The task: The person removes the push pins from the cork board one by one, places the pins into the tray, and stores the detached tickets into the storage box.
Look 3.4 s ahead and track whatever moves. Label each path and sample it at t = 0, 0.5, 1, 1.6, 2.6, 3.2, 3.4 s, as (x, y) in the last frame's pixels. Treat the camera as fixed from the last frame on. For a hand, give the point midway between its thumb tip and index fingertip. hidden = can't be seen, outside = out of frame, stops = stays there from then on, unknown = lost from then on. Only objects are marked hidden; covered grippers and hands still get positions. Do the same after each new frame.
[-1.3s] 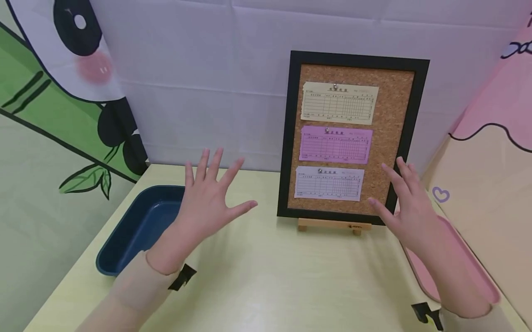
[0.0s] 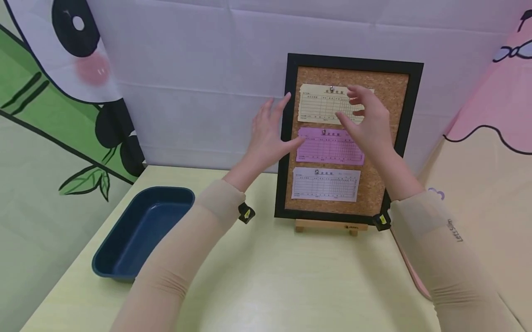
left hand: (290, 116) (297, 108) (293, 104) (298, 113) (296, 118) stops
right hand: (334, 100) (325, 89) (321, 89) (322, 88) (326, 88) stops

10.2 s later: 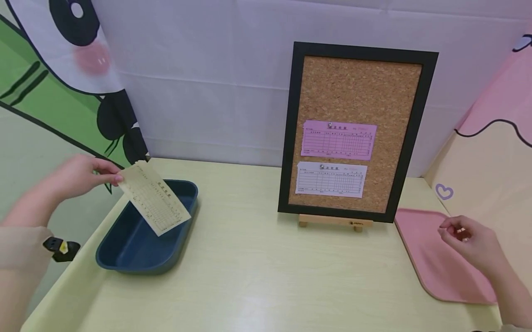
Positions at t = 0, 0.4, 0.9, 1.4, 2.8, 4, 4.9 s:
yellow paper ticket: (155, 198) (153, 211) (160, 221) (163, 229) (162, 236) stops
small metal push pin: (440, 228) (436, 232) (431, 238) (427, 242) (424, 245) stops
left hand: (119, 179) (124, 188) (140, 196) (152, 202) (161, 202) (188, 170) (222, 157)
right hand: (434, 231) (429, 234) (423, 238) (418, 243) (420, 240) (428, 199) (404, 170)

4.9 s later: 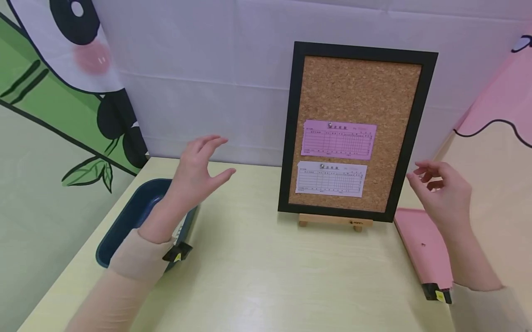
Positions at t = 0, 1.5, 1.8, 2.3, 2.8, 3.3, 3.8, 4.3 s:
left hand: (223, 156) (286, 154) (291, 149) (292, 145) (293, 140) (297, 143) (302, 148) (302, 149)
right hand: (404, 170) (344, 133) (334, 131) (329, 128) (327, 125) stops

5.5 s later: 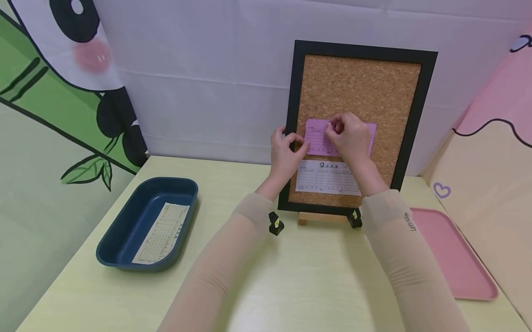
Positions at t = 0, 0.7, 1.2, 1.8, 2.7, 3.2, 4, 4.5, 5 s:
pink paper ticket: (337, 139) (337, 139) (336, 139) (337, 139) (331, 139) (325, 141) (308, 144) (309, 158) (286, 161)
small metal push pin: (330, 123) (330, 123) (330, 122) (332, 122) (339, 125) (354, 128) (395, 143) (417, 159) (433, 168)
left hand: (299, 144) (299, 144) (299, 144) (299, 144) (290, 144) (286, 143) (275, 149) (264, 153) (241, 153)
right hand: (324, 123) (324, 123) (324, 123) (326, 123) (334, 125) (348, 126) (390, 142) (412, 159) (428, 170)

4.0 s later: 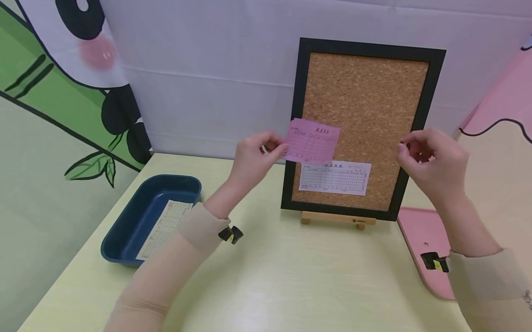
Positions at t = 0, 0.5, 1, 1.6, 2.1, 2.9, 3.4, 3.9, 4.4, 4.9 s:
pink paper ticket: (313, 143) (313, 158) (291, 161) (252, 166) (214, 170) (170, 180) (160, 193) (155, 209) (161, 224) (166, 230)
small metal push pin: (402, 143) (424, 159) (440, 169) (449, 186) (454, 200) (453, 212) (450, 221) (444, 229) (434, 234) (428, 239)
left hand: (279, 148) (268, 152) (246, 152) (206, 151) (171, 154) (133, 157) (131, 164) (138, 179) (149, 193) (159, 202)
right hand: (396, 142) (419, 159) (435, 171) (444, 189) (448, 203) (446, 217) (443, 225) (436, 232) (426, 236) (420, 238)

